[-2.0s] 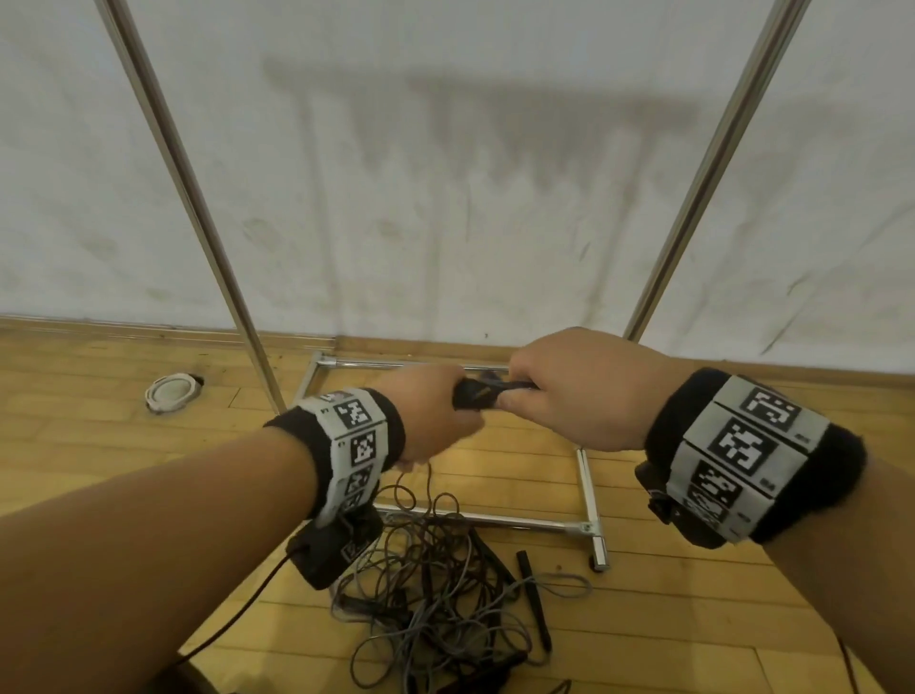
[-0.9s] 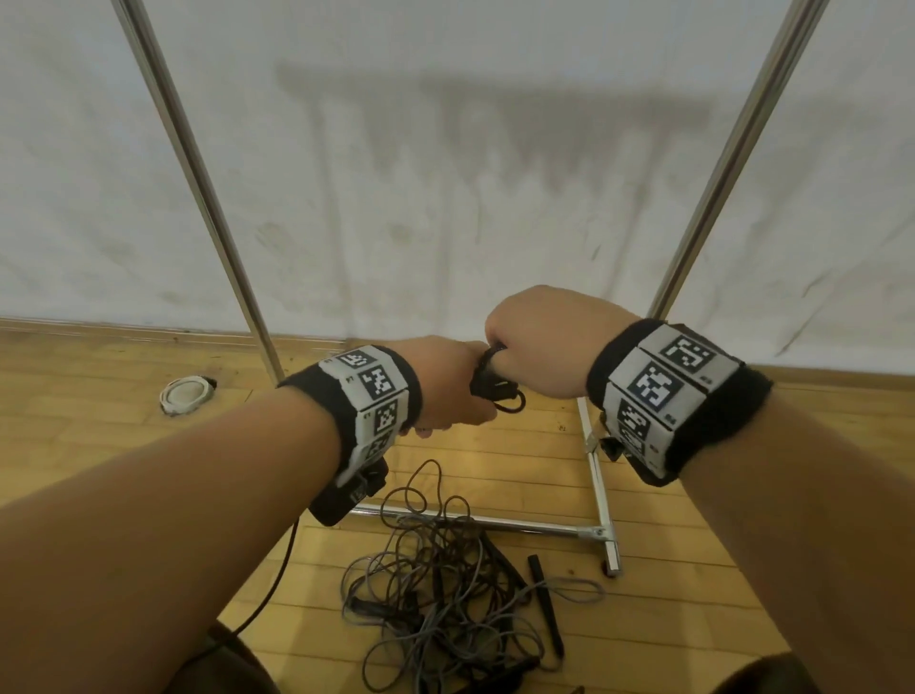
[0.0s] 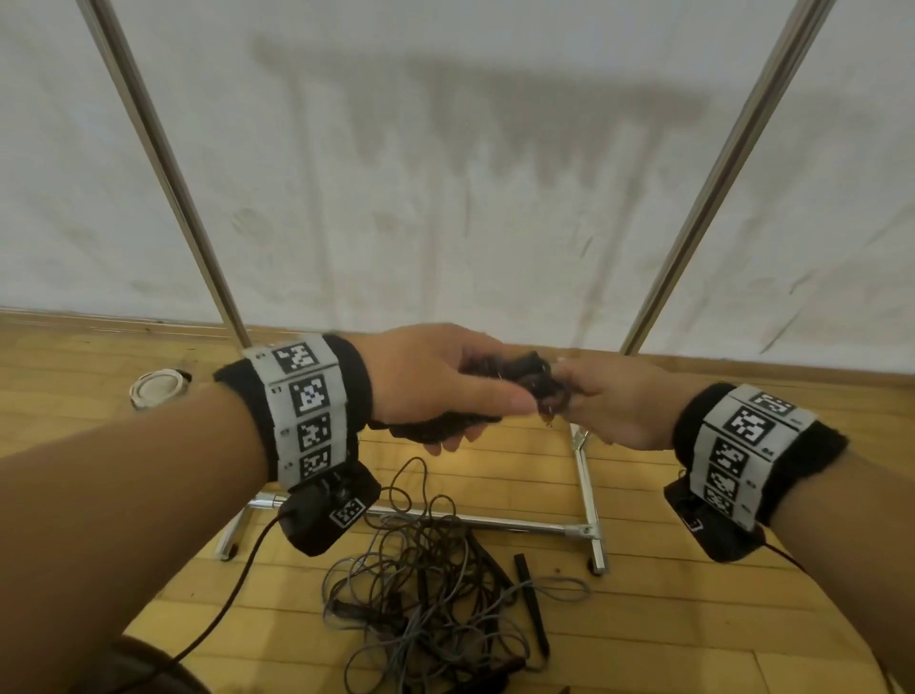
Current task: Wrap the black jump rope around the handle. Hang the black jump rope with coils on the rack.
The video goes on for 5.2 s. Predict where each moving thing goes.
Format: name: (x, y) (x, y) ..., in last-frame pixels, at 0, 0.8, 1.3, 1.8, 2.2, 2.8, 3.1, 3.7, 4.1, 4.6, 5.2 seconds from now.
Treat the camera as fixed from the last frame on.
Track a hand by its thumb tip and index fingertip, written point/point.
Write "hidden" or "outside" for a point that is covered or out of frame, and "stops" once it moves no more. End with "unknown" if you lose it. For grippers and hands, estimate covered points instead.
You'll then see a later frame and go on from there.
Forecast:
black jump rope: (479, 393) (471, 391) (471, 363) (468, 365) (461, 351) (474, 325) (477, 324) (496, 315) stops
left hand: (536, 401)/(525, 402) (531, 359)/(515, 357) (520, 299)/(522, 319) (495, 301)/(509, 309) (477, 285)/(489, 285) (498, 305)/(505, 296) (490, 306)/(499, 300) (504, 295)/(514, 290) (502, 292)/(513, 292) (504, 297)/(508, 298) (505, 326)/(491, 316)
right hand: (537, 393)/(540, 415) (516, 341)/(522, 351) (538, 322)/(532, 333) (555, 331)/(535, 309) (559, 306)/(530, 286) (556, 275)/(552, 266) (537, 291)/(528, 288) (550, 272)/(541, 266) (535, 276)/(545, 273) (525, 284)/(518, 278) (519, 284)/(505, 270)

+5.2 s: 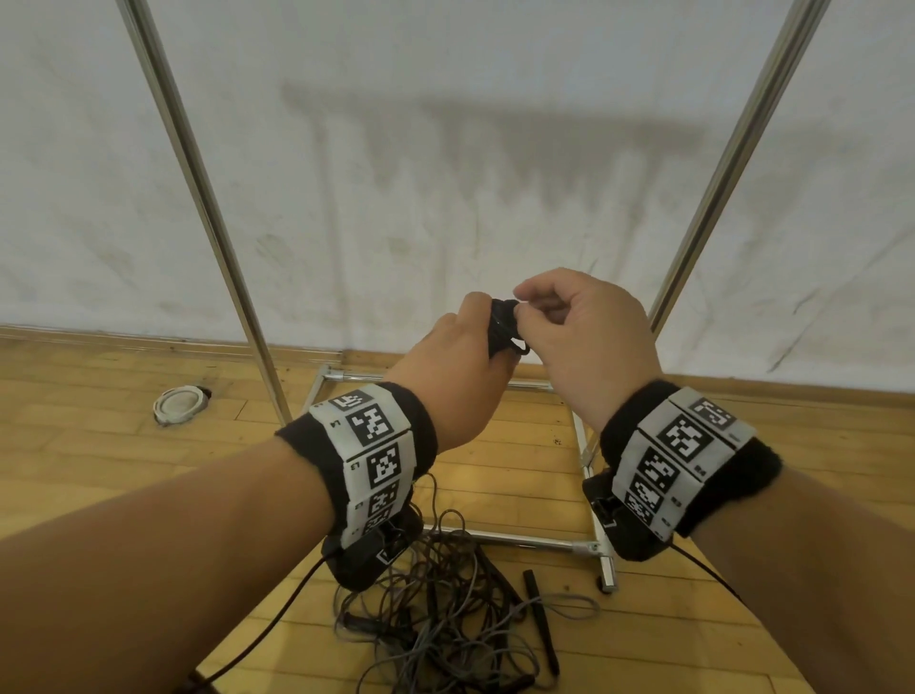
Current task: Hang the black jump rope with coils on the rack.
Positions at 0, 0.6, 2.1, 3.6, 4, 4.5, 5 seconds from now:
black jump rope: (500, 329) (505, 324) (500, 331) (480, 387) (478, 424) (491, 413) (515, 416)
left hand: (510, 341)/(497, 331) (509, 331)/(490, 327) (510, 268)/(529, 273) (541, 368)/(533, 374) (555, 411)/(537, 386) (564, 375)/(537, 387) (573, 339)/(564, 373)
right hand: (523, 302)/(510, 289) (525, 294)/(507, 292) (547, 261)/(531, 253) (538, 299)/(531, 311) (560, 312)/(540, 288) (616, 276)/(632, 254) (616, 252)/(594, 263)

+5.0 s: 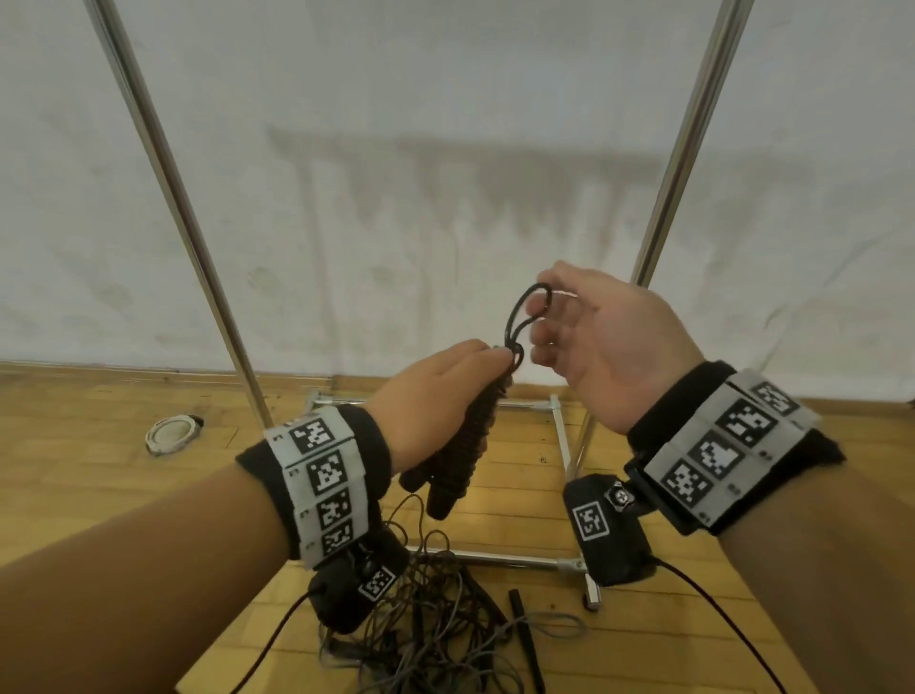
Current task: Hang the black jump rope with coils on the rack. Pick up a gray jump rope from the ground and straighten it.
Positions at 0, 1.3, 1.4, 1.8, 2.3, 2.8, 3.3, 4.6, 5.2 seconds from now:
black jump rope: (466, 429) (509, 359) (525, 337) (555, 261) (652, 42) outside outside hidden hidden
left hand: (512, 356)/(511, 388) (534, 283)/(530, 271) (551, 248)/(543, 242) (589, 99)/(567, 110) outside outside outside (476, 519)/(459, 527) (445, 686)/(447, 675)
right hand: (550, 278)/(534, 288) (522, 249)/(516, 246) (538, 214)/(530, 215) (584, 53)/(567, 72) outside outside outside (508, 438)/(512, 452) (490, 607)/(500, 616)

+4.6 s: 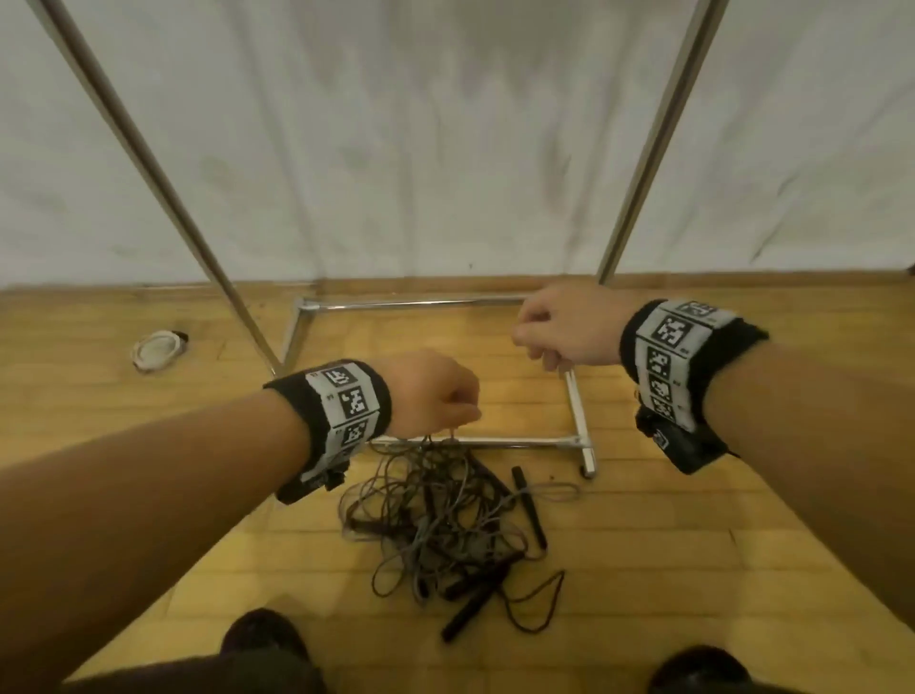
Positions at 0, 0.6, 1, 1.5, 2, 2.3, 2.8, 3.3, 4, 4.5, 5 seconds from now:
gray jump rope with black handles: (460, 522) (460, 522) (479, 502) (468, 450) (489, 439) (505, 387) (519, 298) (503, 378) (505, 293) (525, 257) (540, 242)
left hand: (481, 410)/(465, 419) (457, 550)/(459, 541) (437, 565)/(467, 535) (467, 463)/(475, 451) (479, 423)/(484, 420) (488, 311)/(493, 317) (416, 256)/(418, 264) (467, 368)/(463, 351) (494, 219)/(504, 265) (381, 99)/(407, 184) (541, 303)/(542, 319)
right hand: (511, 327)/(516, 342) (496, 485)/(504, 492) (498, 529)/(497, 515) (502, 466)/(503, 475) (528, 403)/(526, 419) (538, 365)/(538, 374) (540, 290)/(543, 313) (500, 319)/(507, 338) (605, 181)/(574, 220) (511, 311)/(508, 335) (618, 108)/(573, 158)

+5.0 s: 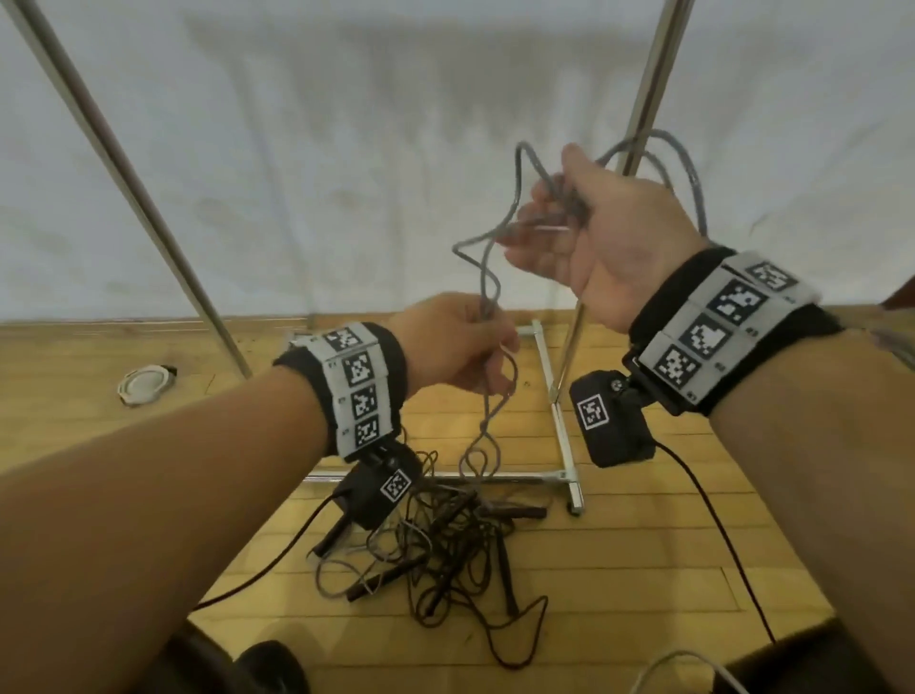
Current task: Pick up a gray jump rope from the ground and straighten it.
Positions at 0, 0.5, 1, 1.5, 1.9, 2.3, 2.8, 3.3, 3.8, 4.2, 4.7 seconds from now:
gray jump rope with black handles: (493, 272) (446, 273) (439, 329) (484, 376) (501, 373) (508, 345) (471, 377) (468, 280) (462, 342) (459, 393) (417, 307)
left hand: (510, 331)/(511, 348) (403, 192)/(420, 195) (420, 333)/(428, 330) (457, 325)/(449, 347) (472, 335)/(490, 333) (354, 184)/(331, 215) (449, 273)/(470, 228) (361, 185)/(345, 211) (438, 285)/(457, 256) (470, 275)/(446, 307) (255, 209)/(272, 234)
right hand: (568, 154)/(532, 198) (478, 295)/(427, 399) (504, 217)/(477, 245) (537, 319)/(562, 346) (472, 310)/(470, 324) (518, 301)/(534, 340) (498, 290)/(510, 327) (524, 309)/(552, 347) (504, 319)/(508, 346) (479, 302)/(484, 328) (550, 357)/(566, 385)

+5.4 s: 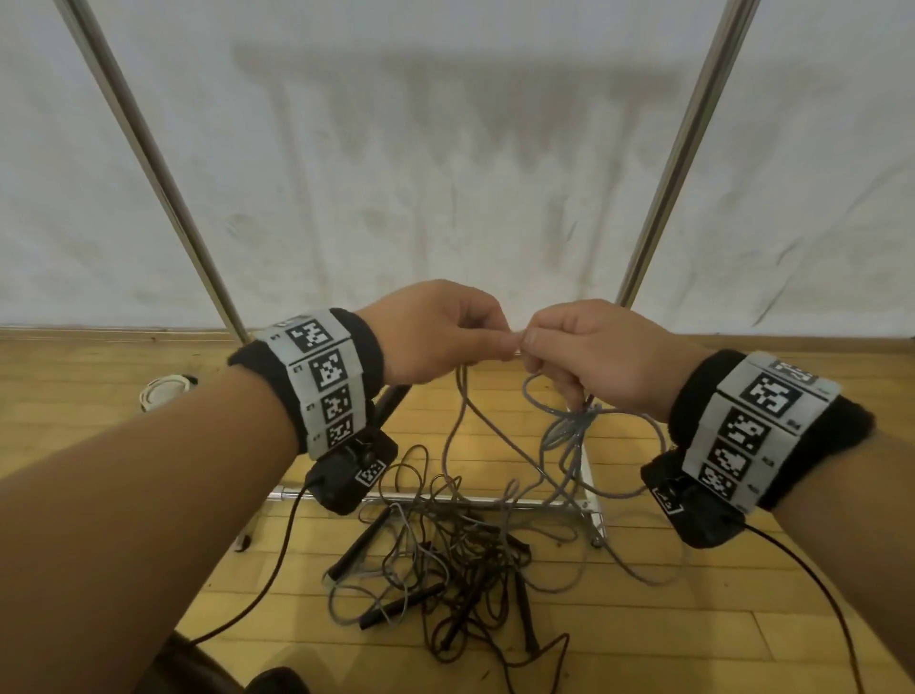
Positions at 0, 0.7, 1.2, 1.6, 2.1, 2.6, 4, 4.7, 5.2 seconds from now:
gray jump rope with black handles: (536, 436) (485, 432) (538, 428) (502, 402) (500, 419) (477, 362) (513, 420) (468, 445) (483, 413)
left hand: (513, 338)/(500, 352) (371, 309)/(375, 292) (420, 405)/(397, 394) (264, 195)/(279, 192) (378, 246)/(374, 254) (296, 181)/(302, 186) (496, 344)/(473, 365) (329, 303)/(300, 315) (500, 352)/(487, 366)
right hand: (522, 333)/(528, 371) (586, 393)/(608, 420) (573, 296)/(574, 328) (602, 342)/(604, 357) (590, 367)/(589, 373) (495, 389)/(499, 417) (520, 371)/(520, 386) (550, 412)/(560, 430) (506, 355)/(507, 373)

